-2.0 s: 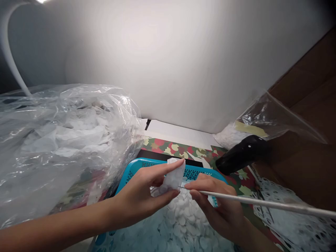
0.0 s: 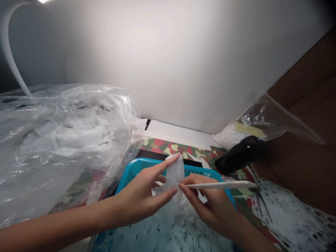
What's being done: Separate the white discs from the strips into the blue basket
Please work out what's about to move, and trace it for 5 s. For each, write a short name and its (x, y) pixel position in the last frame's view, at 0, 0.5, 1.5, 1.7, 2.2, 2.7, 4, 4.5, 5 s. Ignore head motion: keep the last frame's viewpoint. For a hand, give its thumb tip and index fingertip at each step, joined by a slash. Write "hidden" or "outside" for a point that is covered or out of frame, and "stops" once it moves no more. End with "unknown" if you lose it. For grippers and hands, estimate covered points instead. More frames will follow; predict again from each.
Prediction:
long white-wrapped blade tool: (219, 185) (238, 194) (235, 223) (223, 220) (259, 200) (262, 191) (257, 189) (256, 191) (243, 199)
white perforated strip with discs: (174, 175) (176, 178) (175, 178) (176, 178) (175, 176) (160, 186) (174, 185) (176, 180) (178, 181)
left hand: (177, 191)/(180, 155) (172, 193)/(179, 154) (172, 199)/(176, 152) (174, 201)/(180, 155) (179, 192)/(178, 157) (175, 181)/(170, 185) (174, 177)/(177, 182) (177, 186)/(183, 178) (178, 195)/(184, 178)
right hand: (184, 189)/(181, 196) (189, 194)/(186, 201) (182, 198)/(175, 198) (179, 196)/(172, 199) (195, 189)/(189, 188) (198, 181)/(193, 183) (197, 183)/(192, 185) (196, 187)/(191, 187) (187, 198)/(182, 201)

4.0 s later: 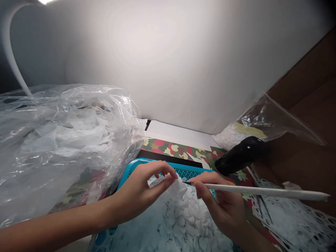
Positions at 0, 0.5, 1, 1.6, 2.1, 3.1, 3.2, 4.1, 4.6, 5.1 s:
long white-wrapped blade tool: (257, 190) (257, 192) (244, 200) (239, 199) (236, 198) (224, 209) (229, 214) (236, 189) (254, 205) (252, 211)
white perforated strip with discs: (174, 185) (176, 180) (178, 182) (179, 184) (178, 182) (171, 195) (171, 195) (176, 186) (180, 184) (180, 183)
left hand: (174, 178)/(177, 182) (177, 187)/(183, 178) (178, 195)/(185, 178) (178, 196)/(184, 178) (178, 195)/(184, 183) (176, 210)/(187, 191) (177, 209)/(187, 190) (178, 198)/(187, 187) (175, 194)/(187, 175) (174, 191)/(189, 176)
right hand: (197, 184)/(192, 186) (196, 188)/(191, 188) (188, 199)/(182, 201) (188, 198)/(182, 201) (186, 198)/(179, 200) (180, 211)/(175, 214) (180, 212)/(175, 215) (189, 192)/(186, 198) (190, 199)/(186, 202) (187, 200)/(182, 201)

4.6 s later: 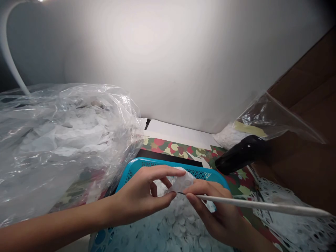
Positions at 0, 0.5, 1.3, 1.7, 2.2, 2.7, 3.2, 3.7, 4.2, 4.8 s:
long white-wrapped blade tool: (255, 204) (252, 210) (253, 221) (254, 215) (249, 199) (253, 204) (246, 207) (245, 206) (241, 213) (239, 204)
white perforated strip with discs: (180, 183) (180, 183) (180, 181) (178, 182) (178, 181) (178, 178) (178, 178) (178, 177) (177, 178) (176, 175)
left hand: (175, 193)/(187, 175) (173, 190)/(188, 175) (173, 188)/(185, 171) (173, 192)/(187, 174) (174, 194)/(187, 171) (176, 185)/(183, 166) (175, 185)/(182, 165) (176, 184)/(182, 164) (178, 185)/(182, 166) (175, 181)/(184, 175)
right hand: (190, 199)/(186, 202) (187, 200)/(182, 200) (194, 195)/(188, 196) (188, 188)/(184, 190) (190, 187)/(186, 190) (191, 193)/(187, 196) (186, 196)/(183, 199) (186, 196)/(182, 198) (183, 193)/(176, 198) (186, 194)/(181, 196)

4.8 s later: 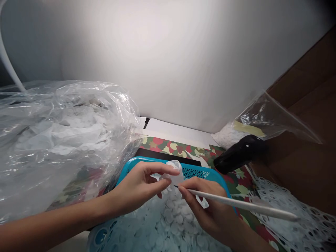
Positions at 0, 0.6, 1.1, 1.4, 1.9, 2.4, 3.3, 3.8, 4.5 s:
long white-wrapped blade tool: (236, 203) (256, 205) (241, 205) (241, 200) (248, 201) (225, 198) (250, 201) (235, 201) (261, 208)
white perforated strip with discs: (174, 174) (174, 175) (173, 175) (172, 175) (173, 176) (174, 180) stops
left hand: (173, 180)/(183, 174) (172, 178)/(180, 168) (170, 183)/(181, 168) (169, 184)/(181, 170) (171, 184)/(182, 170) (176, 187)/(185, 174) (171, 185)/(184, 172) (173, 191)/(186, 174) (170, 186)/(182, 170)
right hand: (184, 194)/(179, 195) (190, 189)/(185, 190) (183, 192)/(179, 193) (184, 190)/(181, 193) (185, 190)/(183, 194) (179, 193)/(176, 198) (190, 180)/(188, 184) (185, 182)/(183, 188) (197, 183)/(196, 192)

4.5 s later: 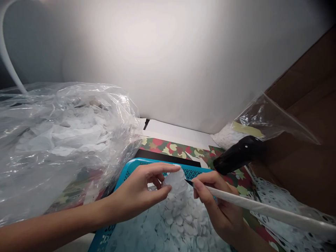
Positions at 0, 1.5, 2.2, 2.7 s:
long white-wrapped blade tool: (260, 208) (265, 195) (232, 199) (239, 201)
white perforated strip with discs: (175, 181) (175, 178) (175, 183) (177, 191)
left hand: (170, 187)/(182, 170) (168, 182)/(180, 165) (167, 181)/(174, 167) (181, 185)/(173, 187)
right hand: (196, 184)/(195, 193) (202, 174)/(200, 183) (189, 182)/(195, 173) (191, 175)/(199, 174)

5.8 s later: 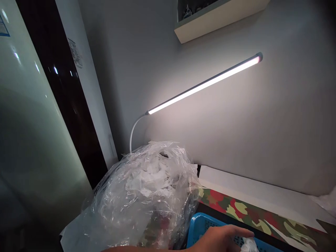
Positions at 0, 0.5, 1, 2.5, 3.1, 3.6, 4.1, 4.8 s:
white perforated strip with discs: hidden outside (243, 240) outside outside outside outside (221, 243)

